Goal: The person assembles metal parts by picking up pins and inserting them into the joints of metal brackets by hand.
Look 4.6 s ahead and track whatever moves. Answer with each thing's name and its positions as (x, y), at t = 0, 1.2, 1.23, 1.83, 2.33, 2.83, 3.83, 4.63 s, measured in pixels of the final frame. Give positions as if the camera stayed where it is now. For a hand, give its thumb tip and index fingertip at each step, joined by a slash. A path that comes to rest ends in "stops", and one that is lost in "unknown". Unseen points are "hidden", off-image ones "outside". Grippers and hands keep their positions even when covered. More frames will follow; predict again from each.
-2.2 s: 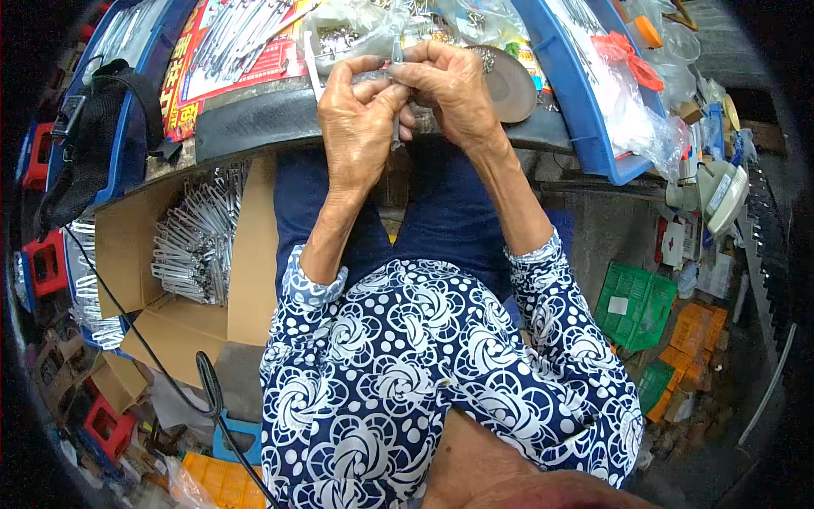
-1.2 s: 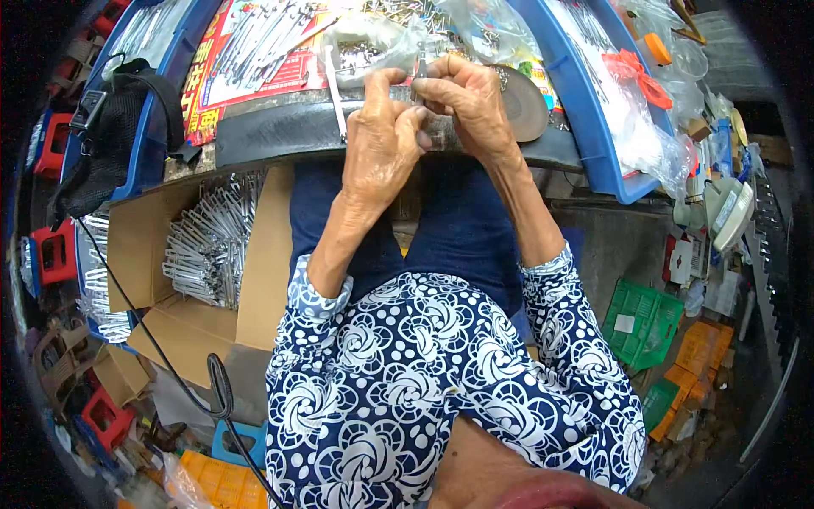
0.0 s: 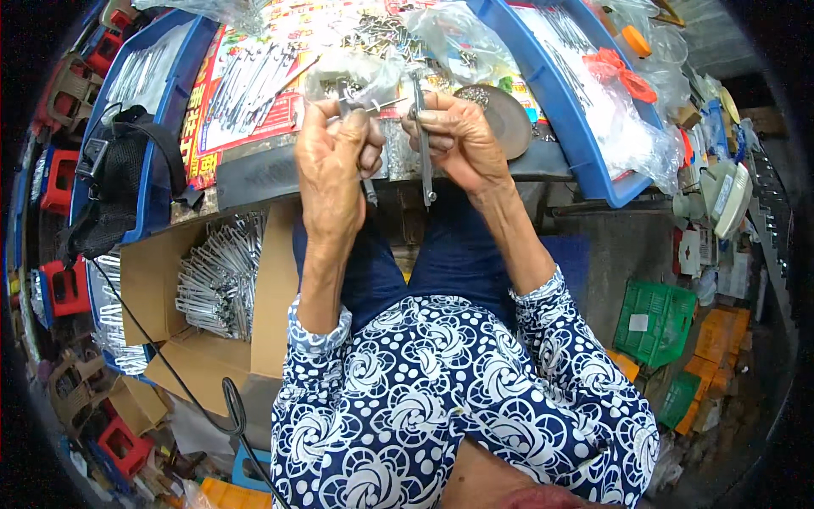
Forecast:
flat silver metal bracket arm: (422, 140) (415, 157) (416, 157) (405, 161) (401, 174) (402, 172) (414, 163) (413, 165)
flat silver metal bracket arm: (359, 153) (361, 164) (361, 165) (352, 170) (364, 189) (365, 182) (375, 173) (373, 179)
thin metal pin: (388, 104) (391, 138) (391, 138) (383, 145) (392, 147) stops
left hand: (362, 112)/(358, 104) (384, 149)/(378, 141) (385, 149)/(378, 141) (374, 155)/(371, 150) (373, 151)/(378, 150) (374, 154)/(376, 141) (374, 153)/(376, 142) (372, 161)/(369, 155)
right hand: (428, 111)/(412, 110) (423, 127)/(397, 128) (424, 128)/(398, 128) (412, 140)/(402, 137) (396, 154)/(392, 144) (397, 152)/(390, 141) (416, 135)/(413, 141) (414, 139)/(412, 144)

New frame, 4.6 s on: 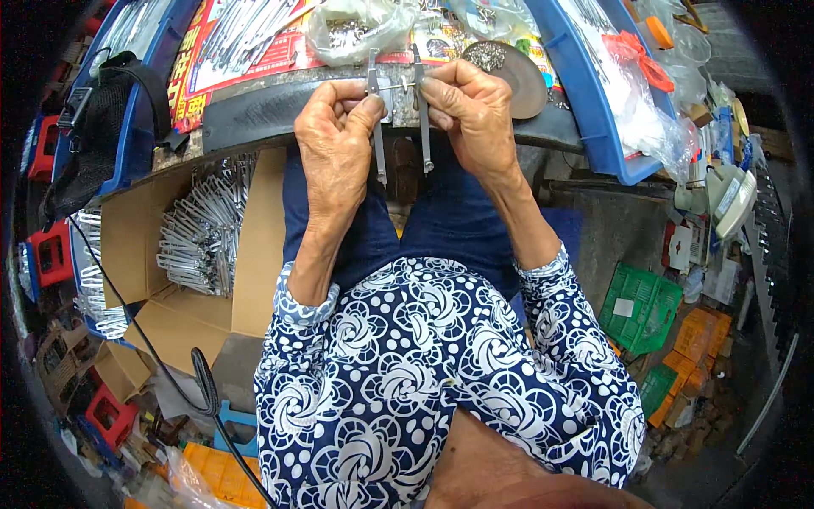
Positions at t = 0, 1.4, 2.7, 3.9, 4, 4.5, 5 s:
flat silver metal bracket arm: (422, 109) (409, 128) (405, 122) (406, 113) stops
flat silver metal bracket arm: (376, 121) (394, 131) (392, 123) (395, 114) stops
thin metal pin: (399, 85) (397, 108) (397, 98) (397, 87) (395, 87) (402, 89) (405, 89)
left hand: (377, 102)/(373, 95) (397, 116)/(391, 105) (395, 123)/(381, 94) (404, 134)/(405, 126) stops
right hand: (426, 81)/(423, 87) (405, 110)/(404, 104) (409, 97)/(405, 95) (393, 89)/(404, 94) (393, 85)/(400, 90) (394, 85)/(417, 47) (397, 97)/(412, 56)

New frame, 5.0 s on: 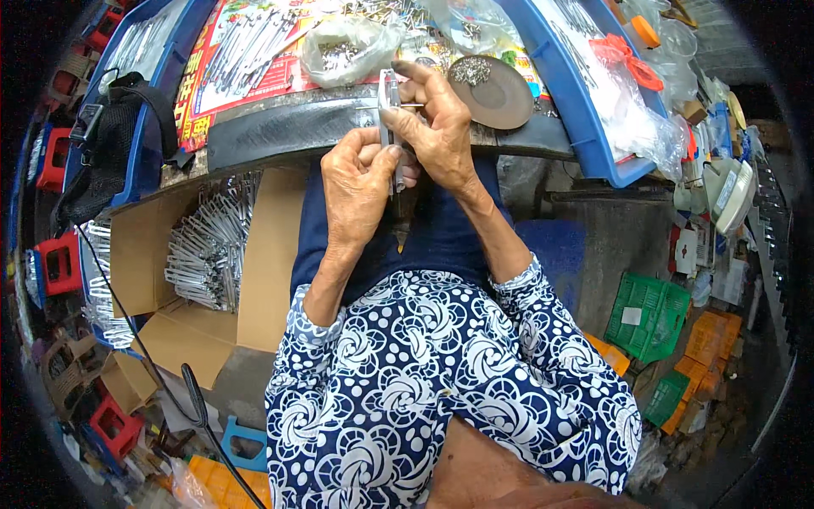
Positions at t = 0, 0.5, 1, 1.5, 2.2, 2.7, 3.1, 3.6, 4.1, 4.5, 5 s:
flat silver metal bracket arm: (396, 131) (398, 132) (403, 131) (407, 132) (401, 130) (399, 125) (400, 125) (405, 120) (400, 114) (397, 115) (393, 117)
flat silver metal bracket arm: (385, 132) (388, 133) (391, 132) (395, 131) (388, 130) (386, 125) (387, 126) (391, 119) (388, 113) (385, 113) (381, 116)
left hand: (399, 149)/(397, 139) (400, 149)/(400, 140) (402, 149)/(405, 141) (405, 148)/(407, 139) (399, 147)/(401, 141) (396, 144)/(398, 137) (398, 144)/(399, 133) (402, 137)/(402, 130) (400, 130)/(398, 123) (396, 132)/(394, 123) (387, 135)/(390, 129)
right hand: (386, 115)/(399, 75) (387, 105)/(401, 74) (394, 98)/(406, 71) (399, 97)/(410, 68) (394, 113)/(406, 71) (392, 112)/(406, 70) (392, 105)/(403, 67) (406, 86)/(406, 62) (413, 76)/(397, 68) (404, 81)/(398, 68) (388, 86)/(384, 74)

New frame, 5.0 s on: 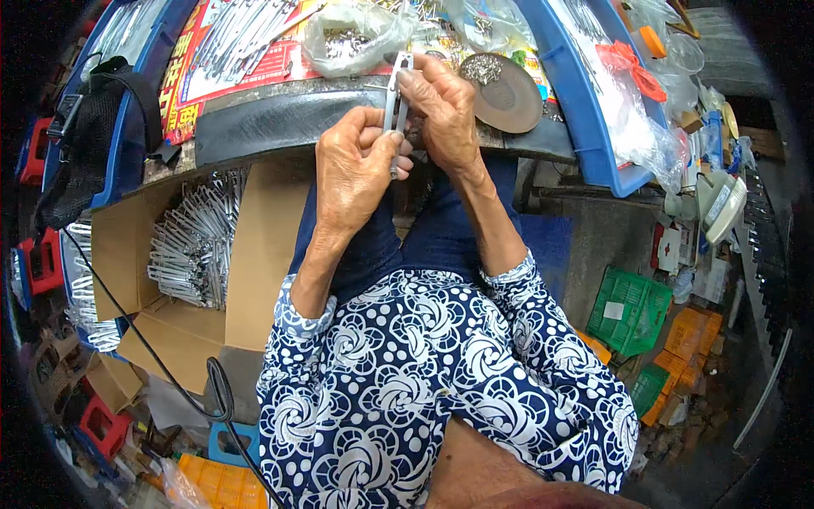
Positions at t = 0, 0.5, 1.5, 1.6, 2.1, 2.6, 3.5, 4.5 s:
flat silver metal bracket arm: (402, 115) (391, 117) (382, 100) (385, 99) (388, 96) (387, 93) stops
flat silver metal bracket arm: (389, 112) (378, 116) (368, 98) (371, 97) (374, 94) (372, 91) stops
thin metal pin: (396, 90) (386, 90) (377, 76) (380, 75) (383, 71) (383, 68) (389, 65) (387, 63)
left hand: (395, 134)/(398, 127) (381, 133)/(386, 129) (376, 116)/(378, 113) (377, 116)/(381, 114) (376, 112)/(381, 109) (374, 108)/(379, 103) (385, 106)/(388, 100) (388, 103)/(388, 97)
right hand: (400, 81)/(394, 66) (392, 87)/(386, 60) (381, 65)/(410, 89) (379, 71)/(409, 88) (387, 73)/(415, 86) (392, 69)/(402, 79) (398, 69)/(406, 78) (394, 81)/(397, 91)

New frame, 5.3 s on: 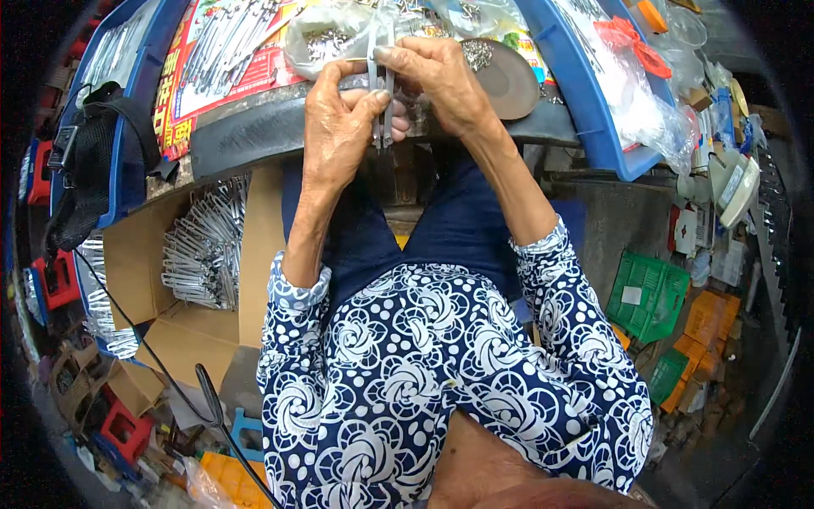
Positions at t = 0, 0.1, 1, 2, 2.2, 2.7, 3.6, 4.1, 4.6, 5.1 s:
flat silver metal bracket arm: (388, 81) (387, 82) (377, 89) (392, 96) (390, 96) (387, 93) (420, 97) (390, 81) (388, 84) (396, 87)
flat silver metal bracket arm: (373, 81) (372, 82) (361, 91) (377, 97) (375, 97) (373, 95) (350, 117) (350, 110) stops
thin metal pin: (378, 60) (377, 61) (360, 64) (368, 75) (367, 76) (367, 73) (358, 74) (360, 66) (361, 66) (368, 67)
left hand: (386, 93)/(372, 72) (385, 93)/(369, 71) (371, 93)/(354, 61) (365, 80)/(365, 74) (366, 81)/(365, 75) (362, 80)/(363, 82) (336, 86)/(338, 91) (336, 83)/(336, 84) stops
right hand: (380, 53)/(391, 78) (379, 55)/(389, 81) (376, 62)/(366, 69) (387, 68)/(381, 71) (385, 68)/(378, 70) (379, 72)/(378, 73) (413, 63)/(412, 70) (381, 78)/(395, 74) (392, 85)/(389, 70) (393, 80)/(399, 62)

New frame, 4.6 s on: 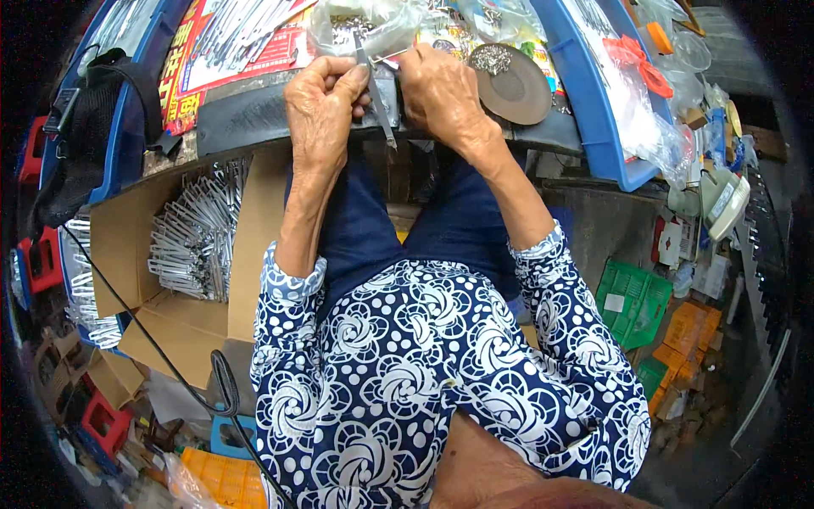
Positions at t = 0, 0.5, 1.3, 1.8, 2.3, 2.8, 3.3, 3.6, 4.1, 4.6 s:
flat silver metal bracket arm: (407, 78) (416, 81) (408, 73) (415, 77) (430, 79) (425, 76) (427, 80) (425, 79) (418, 80) (428, 87)
flat silver metal bracket arm: (374, 94) (375, 96) (375, 90) (383, 86) (395, 94) (390, 91) (393, 96) (391, 95) (383, 95) (326, 81)
thin metal pin: (388, 56) (392, 57) (369, 67) (381, 66) (393, 68) (390, 66) (394, 71) (391, 70) (384, 70) (322, 66)
left hand: (365, 69)/(365, 70) (365, 69)/(365, 69) (370, 70)/(371, 67) (385, 66)/(385, 64) (402, 69)/(403, 68) (397, 73)/(392, 65) (399, 78)/(395, 75) (398, 75)/(396, 75) (390, 74)/(388, 69) (328, 67)/(329, 62)
right hand: (411, 79)/(410, 64) (414, 74)/(421, 57) (401, 58)/(393, 79) (412, 61)/(409, 72) (431, 74)/(428, 81) (425, 68)/(420, 74) (427, 74)/(420, 84) (425, 75)/(421, 89) (413, 76)/(410, 90) (450, 90)/(444, 100)

